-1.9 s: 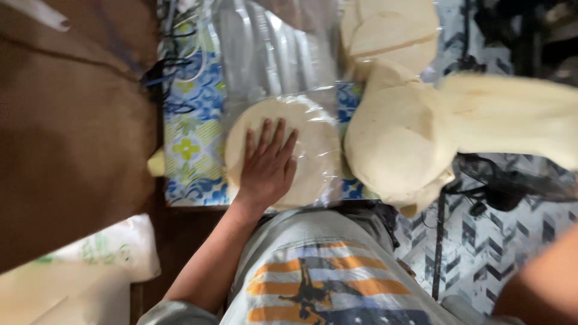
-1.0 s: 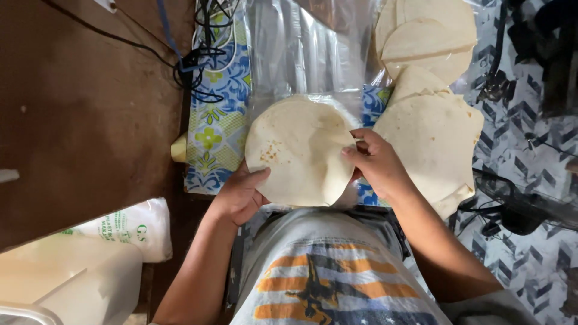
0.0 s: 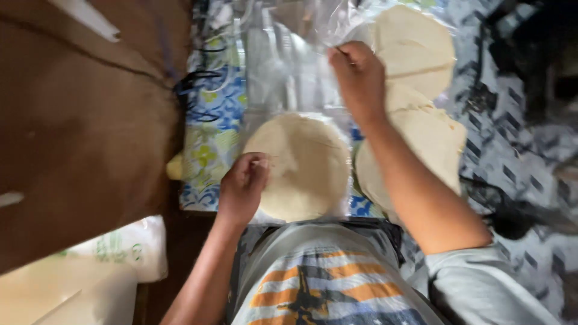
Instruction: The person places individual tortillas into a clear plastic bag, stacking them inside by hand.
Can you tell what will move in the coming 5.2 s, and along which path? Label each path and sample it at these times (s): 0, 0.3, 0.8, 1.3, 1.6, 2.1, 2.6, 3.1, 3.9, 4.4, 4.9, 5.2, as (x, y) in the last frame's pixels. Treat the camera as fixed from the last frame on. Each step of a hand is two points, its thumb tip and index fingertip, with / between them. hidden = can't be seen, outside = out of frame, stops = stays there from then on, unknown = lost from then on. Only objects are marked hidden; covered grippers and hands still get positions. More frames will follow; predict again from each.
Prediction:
clear plastic sheet: (296, 72) (318, 60) (325, 81) (331, 89) (389, 78) (352, 161) (319, 169) (302, 173) (294, 170) (296, 170) (299, 167) (307, 166)
left hand: (266, 168)/(264, 158) (302, 108)/(297, 104) (318, 86)/(316, 94) (296, 87)/(287, 89) (255, 77)/(243, 75) (308, 156)/(308, 115) (302, 160)/(314, 126) (268, 161)/(259, 147) (243, 161)/(233, 151) (240, 172)/(228, 159) (254, 189)/(246, 169) (254, 203)/(247, 179)
right hand: (334, 61)/(330, 61) (309, 113)/(314, 92) (321, 104)/(325, 100) (403, 82)/(408, 80) (566, 61)/(574, 70) (442, 108)/(439, 111) (391, 129)/(375, 131) (403, 119)/(368, 133) (334, 191)/(340, 192) (290, 206)/(283, 170) (427, 203)/(442, 220) (363, 194)/(377, 188)

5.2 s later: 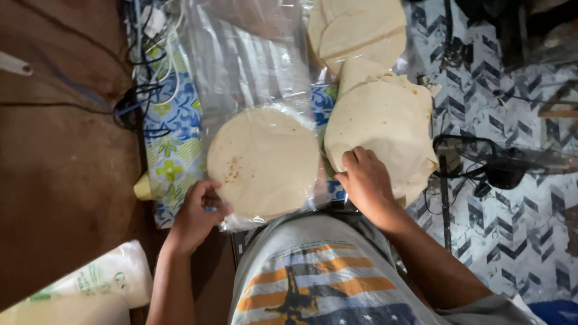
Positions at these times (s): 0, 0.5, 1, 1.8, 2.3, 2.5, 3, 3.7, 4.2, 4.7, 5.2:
round tortilla with brown streak: (378, 135) (388, 133) (394, 127) (284, 177) (262, 165) stops
clear plastic sheet: (416, 206) (404, 195) (393, 185) (353, 218) (329, 211) (334, 209) (309, 159) (268, 161) (265, 166) stops
left hand: (230, 209)/(219, 187) (275, 177)/(267, 154) (296, 188)/(283, 157) (215, 174)/(237, 163) (225, 191)/(221, 177) (220, 191)/(212, 178) (226, 184)/(244, 168) (181, 181)/(218, 152) (228, 176)/(214, 157) (225, 181)/(211, 162) (235, 192)/(209, 164)
right hand: (336, 177)/(348, 168) (358, 163)/(362, 164) (390, 144)/(401, 135) (342, 161)/(340, 127) (309, 154)/(315, 154) (308, 161)/(316, 150) (331, 140)/(338, 121) (323, 132)/(308, 136) (316, 150)/(316, 135) (311, 167)/(313, 163) (339, 180)/(349, 168)

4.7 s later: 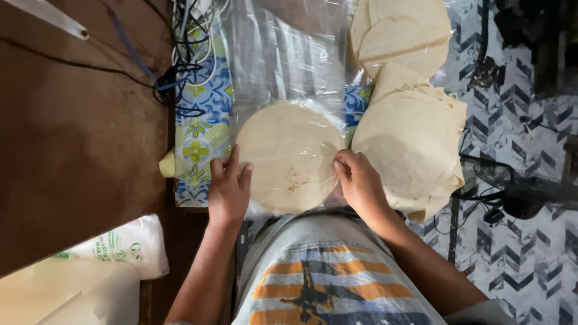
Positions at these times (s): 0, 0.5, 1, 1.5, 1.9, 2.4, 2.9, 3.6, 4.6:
plain pale round tortilla: (406, 147) (406, 147) (416, 150) (412, 147) (423, 143) (515, 159) (288, 159) stops
clear plastic sheet: hidden hidden hidden hidden hidden hidden hidden (278, 68) (283, 121)
left hand: (248, 168)/(236, 147) (255, 180)/(234, 149) (304, 215)/(317, 190) (311, 196)/(304, 193) (320, 192)/(308, 150) (287, 200)/(290, 184) (237, 167)/(247, 160) (285, 184)/(283, 169) (262, 141)/(244, 125)
right hand: (335, 166)/(336, 162) (360, 184)/(373, 173) (363, 177)/(374, 180) (383, 168)/(379, 166) (433, 149)/(437, 142) (513, 142)/(527, 116) (332, 156)/(336, 145) (290, 91)/(297, 82) (338, 134)/(336, 136)

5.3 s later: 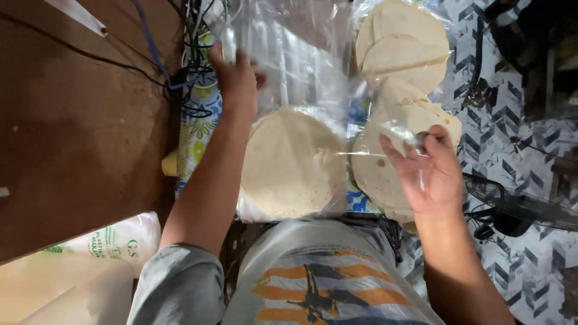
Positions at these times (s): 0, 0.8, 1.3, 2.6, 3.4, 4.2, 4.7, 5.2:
round tortilla with dark brown spot: (400, 149) (400, 149) (400, 149) (400, 149) (400, 149) (419, 157) (415, 160) (413, 159)
clear plastic sheet: (325, 113) (300, 155) (291, 163) (293, 163) (298, 164) stops
clear plastic sheet: hidden hidden hidden (458, 209) hidden hidden (422, 198) (425, 192)
left hand: (242, 50)/(222, 44) (268, 144)/(264, 132) (242, 182)/(243, 182) (237, 192)/(227, 182) (273, 153)/(264, 129) (277, 182)/(266, 155) stops
right hand: (427, 141)/(433, 133) (361, 142)/(364, 137) (336, 182)/(335, 181) (446, 166)/(448, 169) (358, 188)/(365, 188) (426, 149)/(440, 144) (443, 139)/(445, 137) (447, 147)/(447, 150)

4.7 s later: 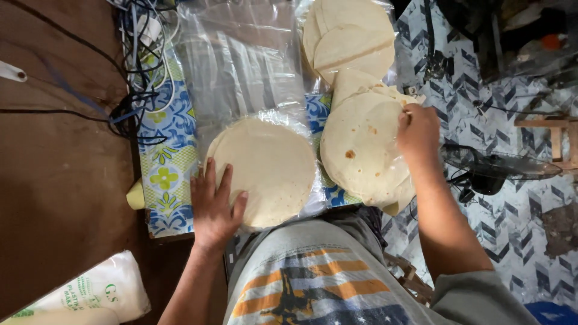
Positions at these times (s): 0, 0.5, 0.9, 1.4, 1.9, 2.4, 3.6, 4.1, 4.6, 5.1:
round tortilla with dark brown spot: (371, 145) (371, 144) (371, 146) (369, 145) (376, 138) (383, 139) (285, 156) (257, 166) (257, 171) (259, 174)
clear plastic sheet: (396, 176) (397, 170) (395, 172) (392, 175) (392, 179) (393, 184) (341, 218) (298, 230) (316, 219) (336, 184)
left hand: (246, 192)/(230, 167) (246, 193)/(229, 167) (245, 192)/(230, 167) (244, 192)/(229, 167) (369, 149)/(368, 136) (371, 140)/(368, 140) (243, 161)/(244, 140) (223, 185)/(222, 161) (216, 197)/(205, 182) (219, 197)/(199, 182)
right hand: (402, 116)/(405, 113) (408, 122)/(410, 124) (412, 125)/(417, 120) (400, 137)/(404, 140) (396, 136)/(393, 133) (391, 137)/(392, 132) (360, 163)/(325, 149) (295, 168)/(277, 179) (283, 173)/(290, 161) (344, 141)/(332, 145)

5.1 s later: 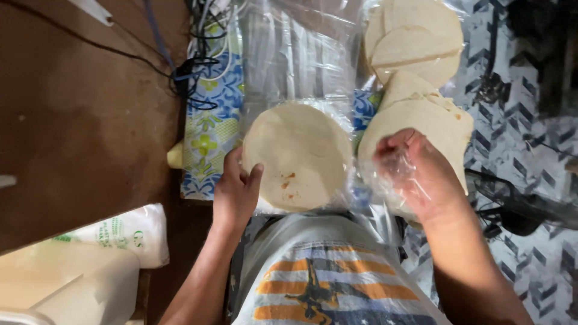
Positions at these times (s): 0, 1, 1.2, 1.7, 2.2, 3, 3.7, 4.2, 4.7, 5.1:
round tortilla with ring mark: (417, 135) (417, 135) (417, 135) (417, 135) (417, 135) (430, 153) (432, 152) (464, 147) (442, 206) (323, 184)
clear plastic sheet: (381, 185) (306, 148) (302, 152) (301, 160) (306, 158) stops
left hand: (263, 170)/(245, 152) (271, 168)/(279, 162) (258, 164)/(267, 172) (258, 200)/(245, 180) (248, 207)/(230, 195) (317, 172)/(311, 141) (312, 167)/(310, 144) (408, 149)/(393, 148) (384, 221)/(394, 214) (271, 175)/(286, 171)
right hand: (407, 142)/(390, 145) (346, 156)/(346, 149) (341, 155)/(343, 149) (343, 175)/(344, 163) (376, 179)/(379, 167) (447, 149)/(462, 139) (458, 148)/(463, 148) (419, 170)/(413, 166) (439, 179)/(411, 174) (365, 184)/(361, 158)

